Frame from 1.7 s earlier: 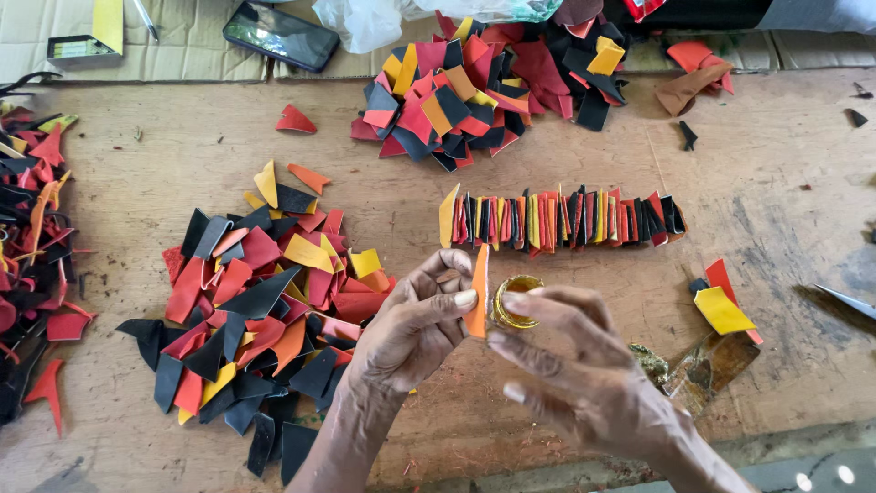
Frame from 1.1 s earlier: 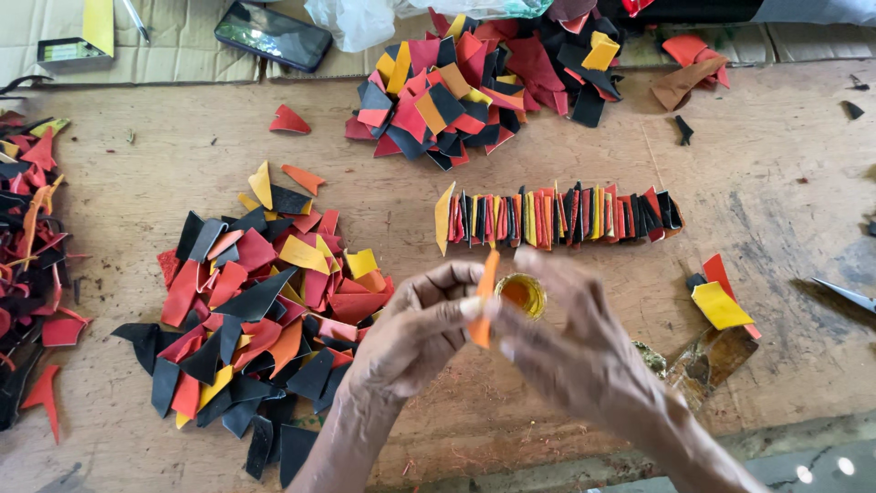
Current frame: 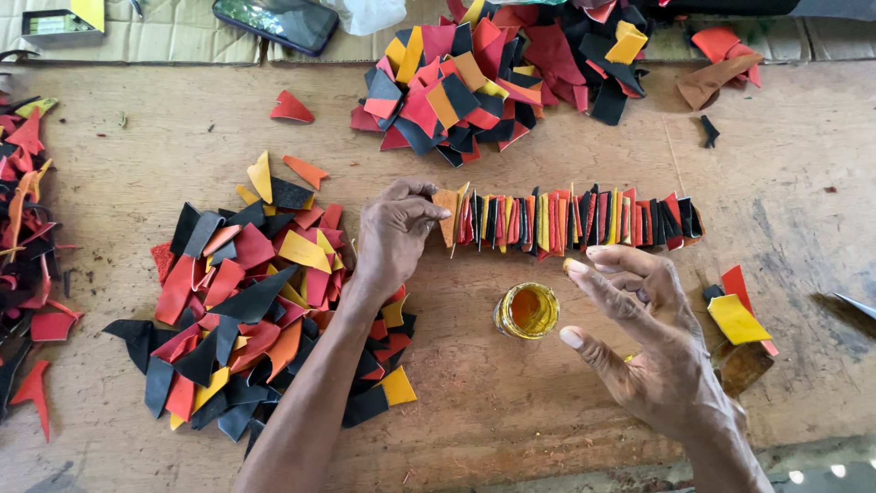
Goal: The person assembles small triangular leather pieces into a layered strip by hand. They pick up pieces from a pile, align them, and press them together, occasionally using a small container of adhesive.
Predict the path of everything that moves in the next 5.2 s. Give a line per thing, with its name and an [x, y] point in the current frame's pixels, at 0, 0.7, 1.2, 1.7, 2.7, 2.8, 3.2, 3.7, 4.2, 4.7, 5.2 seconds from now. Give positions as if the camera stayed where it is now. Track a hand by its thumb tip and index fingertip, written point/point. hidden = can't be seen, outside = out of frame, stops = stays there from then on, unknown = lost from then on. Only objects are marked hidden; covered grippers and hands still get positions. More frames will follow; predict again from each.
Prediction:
small glue jar: [526, 311] [526, 311] [526, 311] [561, 345] [525, 369] [518, 371] [519, 415] [521, 401] [503, 344] [503, 339] [510, 385]
glue-crusted jar lid with yellow rim: [682, 398] [682, 398] [682, 398] [683, 384] [600, 377] [597, 385] [581, 432] [602, 428] [540, 332] [534, 325] [555, 388]
left hand: [433, 222]/[447, 209] [419, 226]/[441, 199] [488, 317]/[506, 246] [595, 389]/[581, 320] [566, 431]/[567, 364] [552, 423]/[538, 345] outside/[574, 398] [576, 474]/[583, 381] [554, 369]/[535, 313] [533, 360]/[511, 327] [546, 436]/[545, 366]
right hand: [567, 338]/[574, 267] [569, 359]/[589, 272] [624, 382]/[663, 278] [646, 401]/[660, 309] [604, 401]/[610, 286] [600, 405]/[603, 298] [585, 455]/[564, 344] [619, 438]/[572, 290] [545, 365]/[544, 301] [555, 342]/[534, 322] [571, 370]/[565, 364]

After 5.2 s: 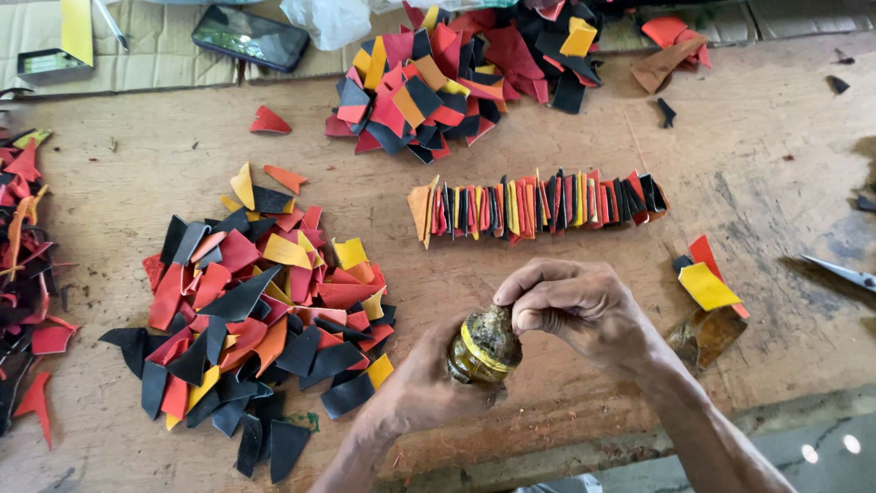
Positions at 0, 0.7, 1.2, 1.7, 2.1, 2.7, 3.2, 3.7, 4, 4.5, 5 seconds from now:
small glue jar: [478, 356] [479, 323] [462, 309] [478, 328] [479, 337] [477, 318] [492, 315] [366, 220] [370, 211] [359, 211] [359, 211]
glue-crusted jar lid with yellow rim: [493, 337] [484, 287] [464, 279] [481, 290] [479, 301] [480, 286] [503, 302] [357, 209] [366, 195] [355, 197] [355, 197]
left hand: [503, 393]/[502, 331] [485, 355]/[459, 296] [478, 340]/[452, 284] [496, 353]/[483, 297] [496, 360]/[479, 291] [495, 333]/[462, 275] [504, 330]/[480, 264] [388, 226]/[338, 187] [394, 227]/[319, 167] [478, 260]/[466, 268] [542, 285]/[523, 298]
right hand: [518, 327]/[512, 322] [482, 320]/[502, 269] [474, 333]/[477, 300] [501, 344]/[508, 304] [503, 342]/[517, 281] [497, 334]/[506, 290] [478, 346]/[532, 244] [431, 326]/[452, 244] [452, 319]/[451, 258] [517, 302]/[512, 264] [635, 299]/[656, 265]

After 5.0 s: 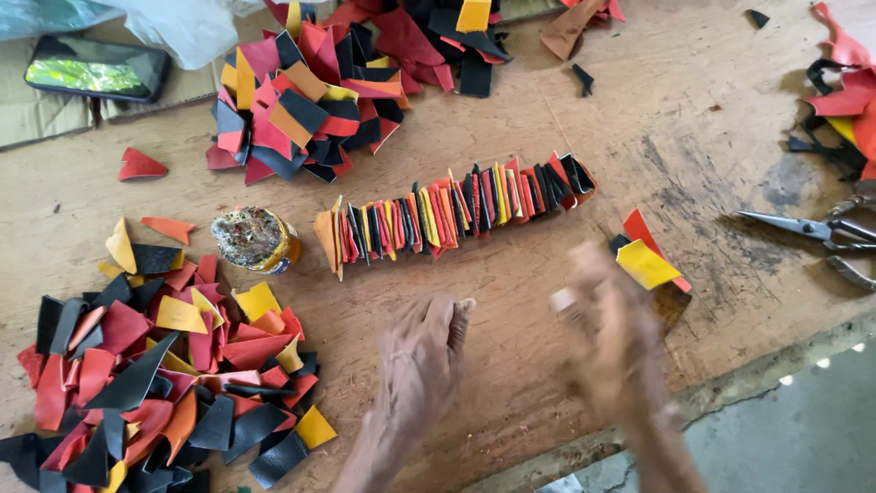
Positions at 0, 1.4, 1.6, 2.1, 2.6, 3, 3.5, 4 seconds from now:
yellow leather piece: [647, 266] [483, 322] [482, 322] [476, 325] [479, 317] [472, 320] [475, 319] [460, 316]
long red leather piece: [641, 234] [487, 310] [487, 308] [479, 311] [480, 295] [471, 295] [481, 302] [492, 308]
small black rectangular leather piece: [620, 245] [464, 296] [463, 295] [456, 295] [459, 284] stops
left hand: [467, 307]/[450, 323] [450, 310]/[444, 302] [456, 314]/[445, 319] [450, 317]/[441, 315] [461, 323]/[424, 341] [439, 313]/[434, 302] [470, 327]/[439, 306] [440, 300]/[444, 289]
right hand: [566, 300]/[583, 259] [495, 299]/[506, 257] [485, 302]/[502, 255] [485, 291]/[498, 253] [499, 293]/[508, 257] [493, 297]/[499, 260] [478, 306]/[502, 256] [488, 298]/[510, 257]

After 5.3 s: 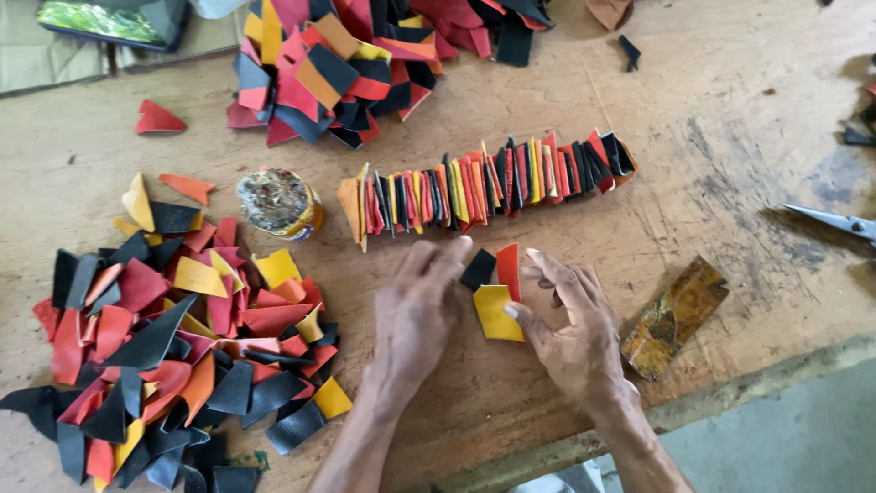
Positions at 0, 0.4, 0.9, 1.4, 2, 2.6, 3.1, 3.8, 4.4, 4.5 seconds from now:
small black rectangular leather piece: [478, 270] [465, 285] [508, 262] [505, 279] stops
orange four-sided leather piece: [628, 164] [628, 164] [628, 164] [628, 164] [623, 174] [657, 181] [494, 263] [537, 272] [529, 293] [520, 301]
black pointed leather piece: hidden hidden [608, 159] [608, 159] [608, 157] [653, 146] [464, 253] [425, 291] [454, 305] [454, 305]
black angular leather piece: hidden hidden [619, 161] [619, 161] [618, 163] [665, 155] [476, 253] [550, 248] [527, 268] [511, 275]
left hand: [446, 285]/[464, 241] [469, 285]/[460, 260] [492, 278]/[496, 244] [494, 287]/[487, 265] [482, 272]/[486, 248] [480, 271]/[473, 238] [474, 268]/[466, 222] [439, 267]/[438, 252] [437, 275]/[448, 246] [451, 273]/[451, 238]
right hand: [506, 311]/[529, 251] [503, 311]/[524, 255] [659, 163]/[677, 142] [639, 172]/[655, 135] [631, 180]/[655, 145] [676, 170]/[705, 142] [508, 299]/[519, 232] [543, 278]/[546, 221] [542, 298]/[542, 241] [528, 299]/[528, 244]

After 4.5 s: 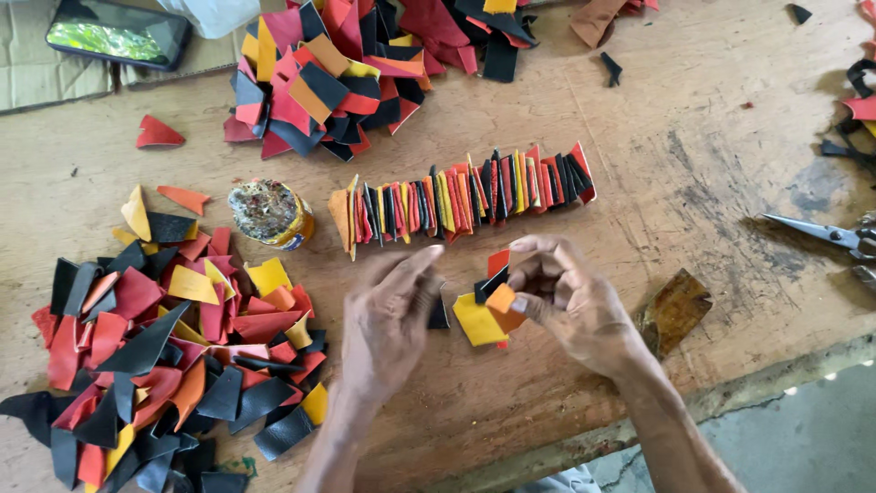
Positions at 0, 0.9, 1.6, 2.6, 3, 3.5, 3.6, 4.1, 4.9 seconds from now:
yellow leather piece: [479, 320] [479, 320] [478, 317] [479, 310] [481, 307] [470, 302] [464, 302] [461, 294] [459, 293]
orange four-sided leather piece: [505, 307] [547, 312] [556, 303] [527, 303] [515, 301] [504, 301] [509, 298] [503, 298] [530, 309]
black pointed leather piece: [438, 312] [438, 312] [428, 281] hidden hidden hidden hidden hidden hidden
black angular leather piece: [495, 281] [447, 290] [448, 277] [440, 257] stops
left hand: [437, 278]/[436, 245] [435, 269]/[442, 251] [438, 328]/[460, 292] [474, 307]/[457, 281] [477, 313]/[459, 262] [467, 310]/[451, 261] [465, 307]/[451, 258] [459, 299]/[431, 262] [456, 306]/[458, 292]
right hand: [511, 304]/[511, 252] [555, 296]/[573, 243] [554, 291]/[551, 270] [536, 312]/[534, 292] [523, 332]/[522, 287] [505, 337]/[505, 283] [511, 333]/[514, 276] [500, 337]/[511, 279] [531, 316]/[540, 279]

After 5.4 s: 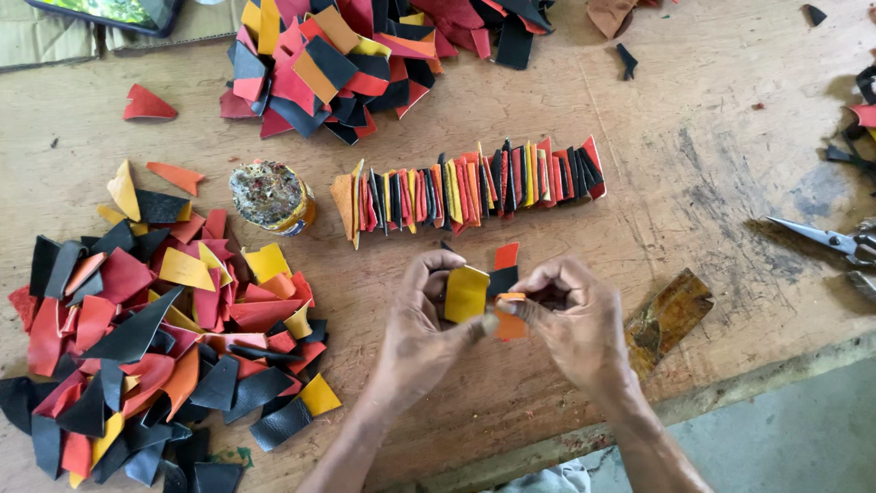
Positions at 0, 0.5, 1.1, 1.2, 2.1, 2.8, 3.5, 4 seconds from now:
yellow leather piece: [467, 294] [461, 290] [462, 291] [460, 291] [460, 282] [459, 276] [462, 271] [461, 278]
orange four-sided leather piece: [509, 316] [497, 287] [497, 294] [496, 293] [499, 287] [500, 281] stops
left hand: [493, 324]/[459, 264] [485, 307]/[454, 262] [457, 285]/[450, 253] [461, 289]/[450, 252] [483, 309]/[463, 249] [479, 306]/[449, 233] [476, 303]/[460, 250] [479, 307]/[468, 260]
right hand: [511, 299]/[526, 285] [499, 323]/[502, 275] [504, 330]/[504, 278] [501, 332]/[502, 276] [505, 327]/[506, 269] [503, 315]/[504, 261] [503, 307]/[511, 261] [505, 310]/[512, 265]

